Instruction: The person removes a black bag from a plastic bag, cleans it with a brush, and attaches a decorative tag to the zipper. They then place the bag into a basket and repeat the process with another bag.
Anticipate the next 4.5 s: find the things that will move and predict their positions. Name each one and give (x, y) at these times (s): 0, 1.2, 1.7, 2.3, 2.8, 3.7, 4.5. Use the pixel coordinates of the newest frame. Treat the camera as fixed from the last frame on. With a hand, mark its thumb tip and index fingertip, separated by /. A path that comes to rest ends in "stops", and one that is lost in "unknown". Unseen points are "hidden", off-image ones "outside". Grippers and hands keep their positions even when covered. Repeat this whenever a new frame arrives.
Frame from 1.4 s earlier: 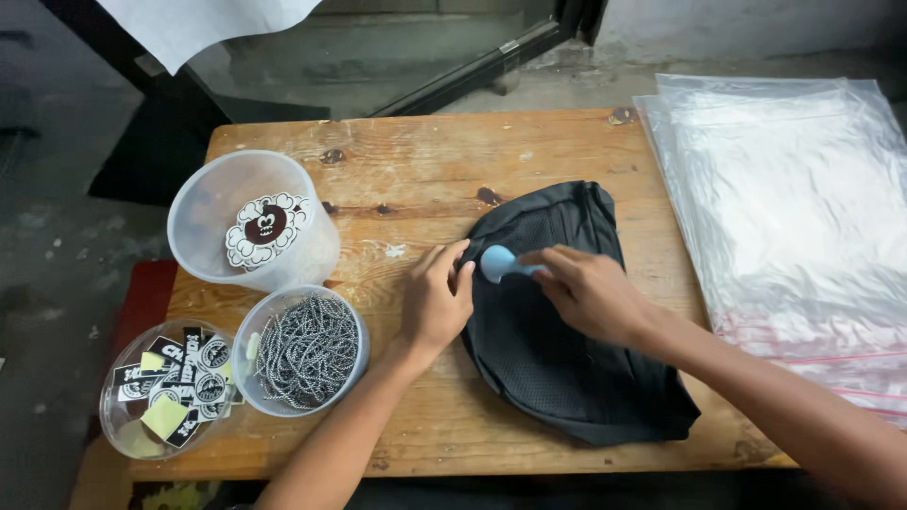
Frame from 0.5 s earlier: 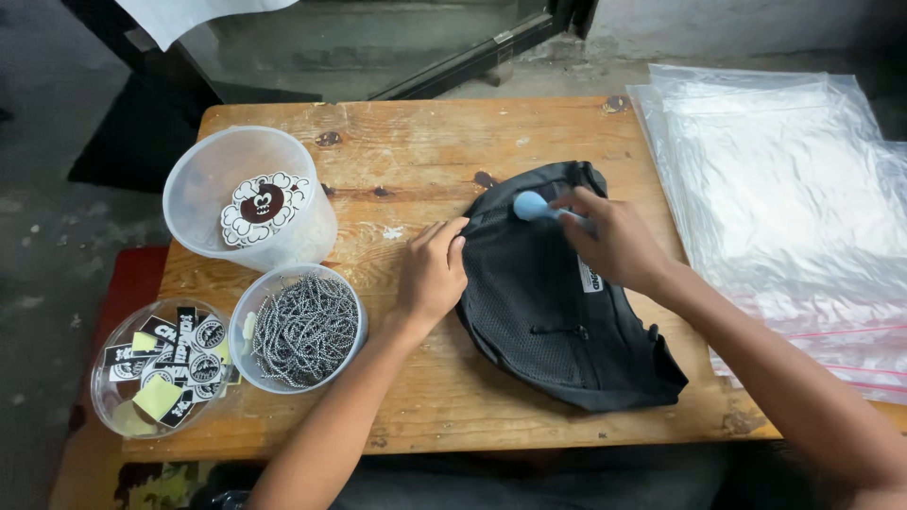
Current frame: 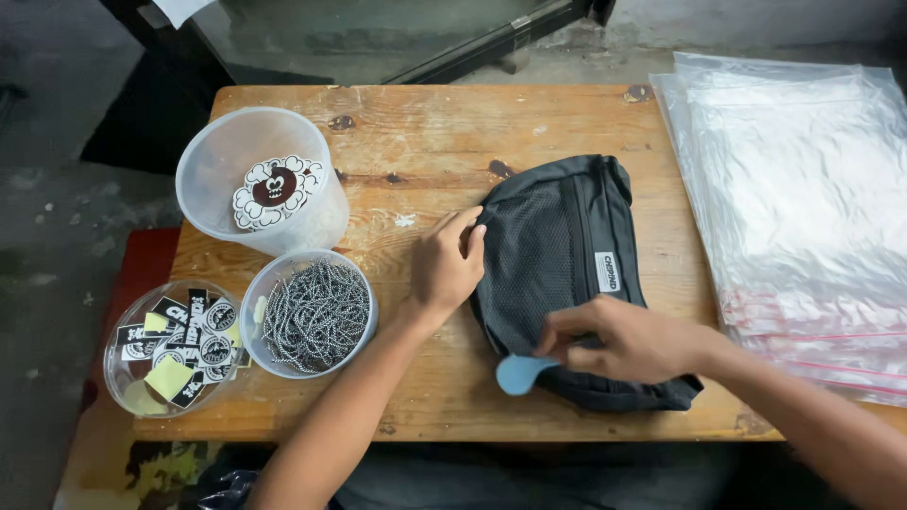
black zippered bag: (570, 286) (576, 293) (576, 291) (574, 291) (577, 294) (564, 303) (555, 223)
small blue brush: (544, 364) (671, 208) (645, 294) (676, 388) (615, 227) (525, 363) (614, 271)
left hand: (481, 227)/(482, 208) (517, 268)/(517, 215) (516, 269)/(524, 231) (514, 272)/(524, 233) (517, 274)/(525, 235) (477, 242)/(498, 228) (508, 282)/(510, 289)
right hand: (557, 350)/(544, 358) (681, 218)/(671, 207) (665, 305)/(647, 298) (692, 383)/(670, 387) (632, 232)/(619, 219) (541, 350)/(520, 356) (617, 296)/(634, 273)

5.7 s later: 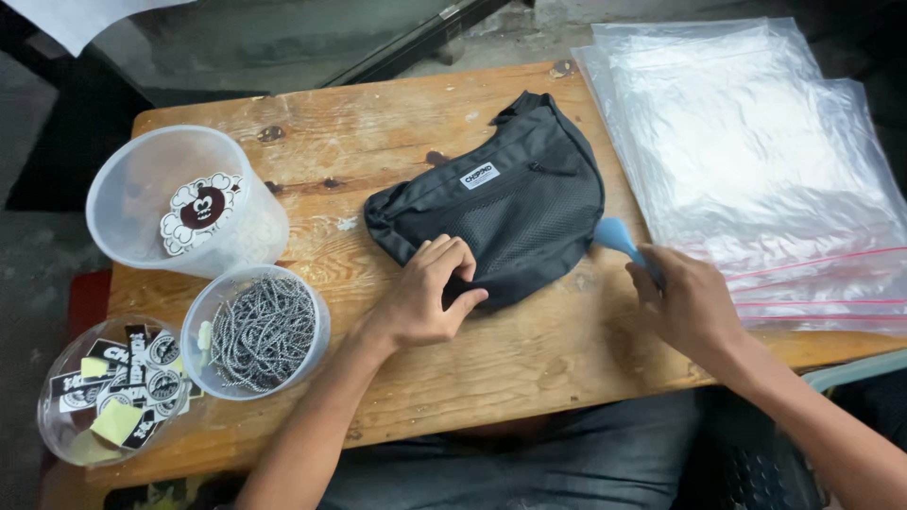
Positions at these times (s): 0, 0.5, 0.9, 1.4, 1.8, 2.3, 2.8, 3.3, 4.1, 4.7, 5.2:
black zippered bag: (496, 213) (512, 207) (517, 215) (509, 226) (500, 228) (503, 232) (504, 238) (515, 243) (520, 274) (530, 282) (530, 276)
small blue brush: (629, 248) (667, 190) (674, 238) (567, 240) (577, 297) (569, 276) (550, 203) (548, 80) (542, 92) stops
left hand: (488, 294)/(464, 281) (479, 275)/(451, 274) (480, 284)/(449, 284) (487, 326)/(490, 306) (477, 320)/(480, 304) (503, 330)/(472, 320) (496, 324)/(483, 267) (460, 275)/(452, 236) (469, 282)/(459, 230) (475, 273)/(445, 200) (482, 284)/(464, 214)
right hand: (633, 268)/(636, 256) (637, 212)/(640, 207) (644, 270)/(638, 266) (564, 278)/(580, 243) (575, 298)/(593, 285) (575, 300)/(582, 281) (561, 223)/(569, 211) (566, 125)/(570, 104) (507, 241)/(561, 215) (540, 264)/(568, 196) (523, 272)/(552, 202)

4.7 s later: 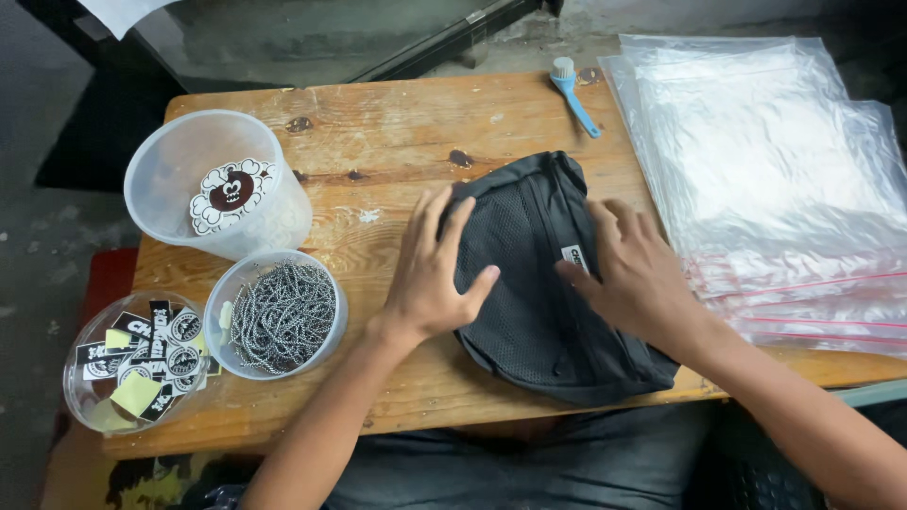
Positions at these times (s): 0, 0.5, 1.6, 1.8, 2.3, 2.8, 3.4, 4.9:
black zippered bag: (550, 283) (549, 279) (573, 235) (607, 199) (549, 285) (555, 284) (549, 295) (547, 287)
small blue brush: (574, 99) (574, 99) (574, 99) (574, 99) (574, 99) (560, 86) (562, 168) (564, 268)
left hand: (496, 272)/(471, 197) (502, 283)/(488, 213) (452, 209)/(452, 187) (435, 235)/(420, 207) (486, 324)/(487, 288) (513, 286)/(511, 245) (460, 255)/(478, 229) (490, 299)/(500, 276)
right hand: (560, 267)/(591, 201) (542, 274)/(575, 207) (609, 219)/(621, 196) (636, 239)/(652, 229) (611, 210)/(588, 216) (585, 99)/(585, 91) (584, 189)/(573, 172) (583, 296)/(568, 280)

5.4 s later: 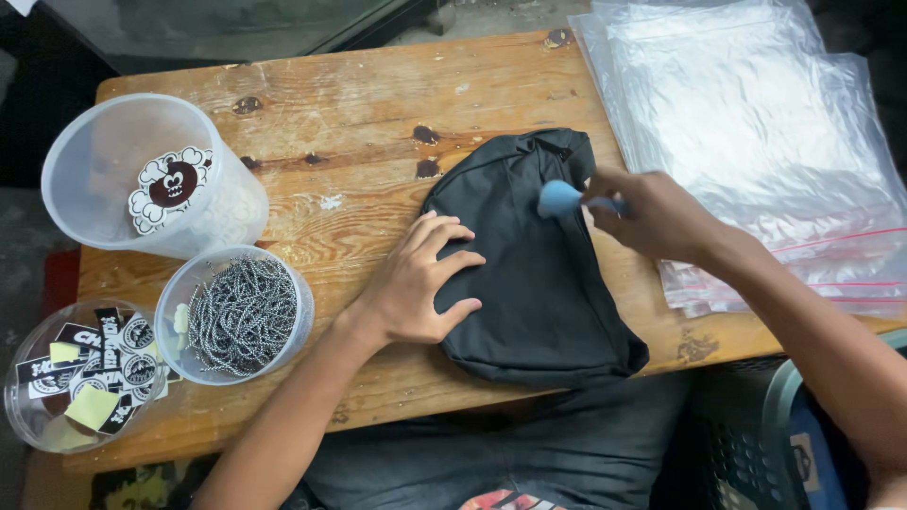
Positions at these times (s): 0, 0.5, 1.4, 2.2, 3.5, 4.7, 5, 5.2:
black zippered bag: (524, 265) (523, 261) (531, 270) (476, 203) (489, 206) (486, 216) (504, 221) (504, 213)
small blue brush: (585, 201) (594, 302) (587, 165) (564, 261) (632, 242) (647, 217) (610, 339) (660, 248)
left hand: (478, 303)/(479, 263) (480, 301)/(478, 259) (469, 302)/(484, 270) (491, 301)/(498, 274) (500, 266)/(483, 274) (605, 204)/(579, 232) (620, 215)/(589, 234) (576, 296)/(566, 270)
right hand: (597, 213)/(586, 205) (607, 317)/(608, 311) (590, 178)/(585, 160) (557, 277)/(558, 242) (638, 258)/(638, 260) (645, 238)/(637, 224) (624, 348)/(600, 336) (630, 271)/(660, 272)

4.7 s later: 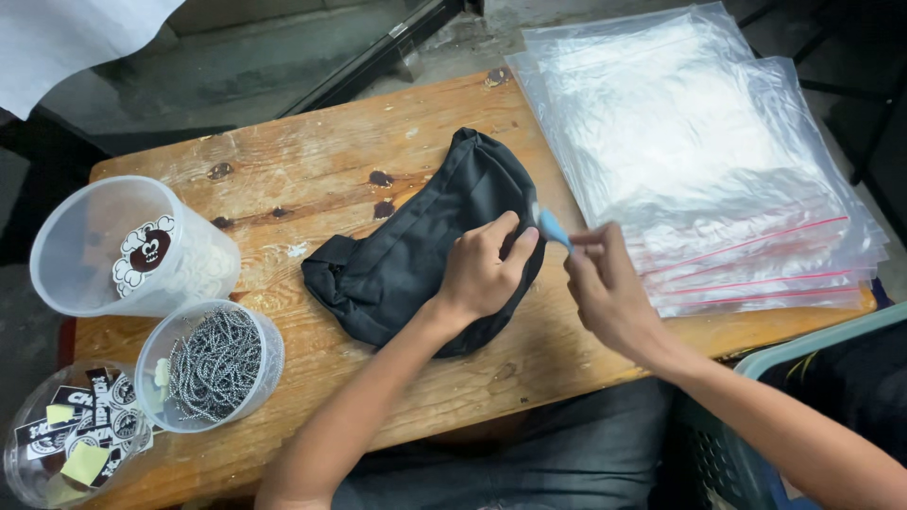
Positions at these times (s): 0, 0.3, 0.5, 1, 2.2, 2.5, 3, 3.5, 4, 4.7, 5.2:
black zippered bag: (432, 248) (448, 249) (449, 241) (443, 280) (426, 255) (452, 261) (461, 277) (460, 288) stops
small blue brush: (561, 237) (544, 353) (583, 261) (531, 228) (476, 110) stops
skull and crossbones tag: (149, 251) (149, 251) (149, 251) (149, 251) (149, 251) (149, 251) (149, 251) (149, 251) (149, 251) (145, 248) (182, 310)
left hand: (532, 227)/(516, 255) (543, 237)/(521, 256) (513, 316)/(504, 292) (444, 395)/(455, 377) (301, 309)/(217, 286) (449, 420)/(458, 427) (496, 442)/(499, 414) (75, 492)/(90, 469) (10, 421)/(24, 389) (103, 348)/(84, 307) (206, 297)/(200, 280)
right hand: (575, 254)/(569, 242) (570, 361)/(547, 352) (567, 286)/(596, 284) (545, 230)/(544, 230) (503, 141)/(501, 122) (490, 144)/(500, 137) (445, 200)/(455, 161) (226, 369)/(225, 353) (152, 331)/(124, 321) (157, 242)/(150, 216) (232, 266)/(230, 223)

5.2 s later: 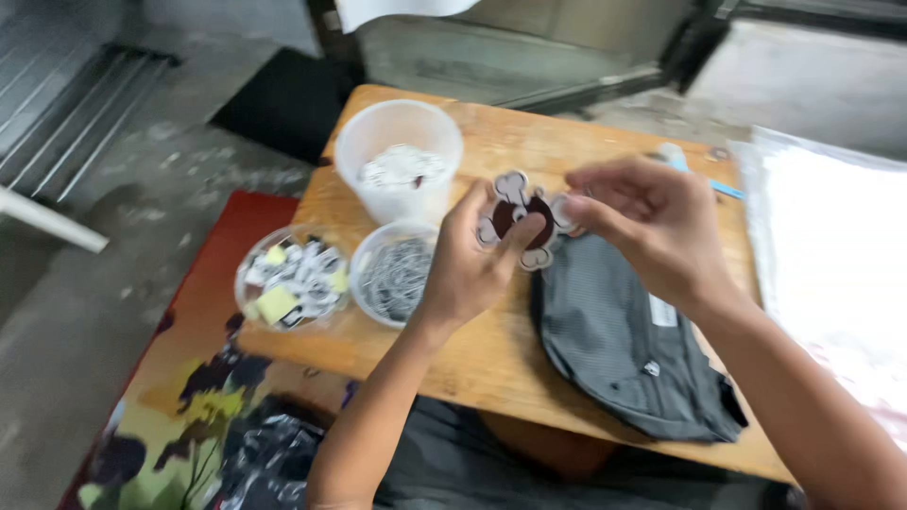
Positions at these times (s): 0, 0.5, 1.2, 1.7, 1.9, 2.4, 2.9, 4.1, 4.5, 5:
skull and crossbones tag: (522, 221) (673, 310) (658, 318) (655, 320) stops
short metal ball chain: hidden (717, 329) (695, 349) (684, 320) (683, 327) (683, 331) (671, 323) (670, 324) (667, 318) hidden
left hand: (542, 220)/(526, 206) (681, 304)/(673, 304) (665, 312)/(666, 307) (660, 313)/(661, 309) (658, 313)/(660, 308) (656, 313)/(657, 309) (659, 319)/(659, 314) (656, 323)/(657, 317) (661, 318)/(662, 309) (652, 324)/(658, 295)
right hand: (553, 206)/(563, 174) (730, 287)/(706, 295) (705, 313)/(693, 309) (686, 309)/(682, 301) (685, 314)/(675, 307) (696, 315)/(682, 308) (678, 321)/(671, 317) (673, 323)/(662, 321) (684, 320)/(668, 312) (682, 325)/(672, 313)

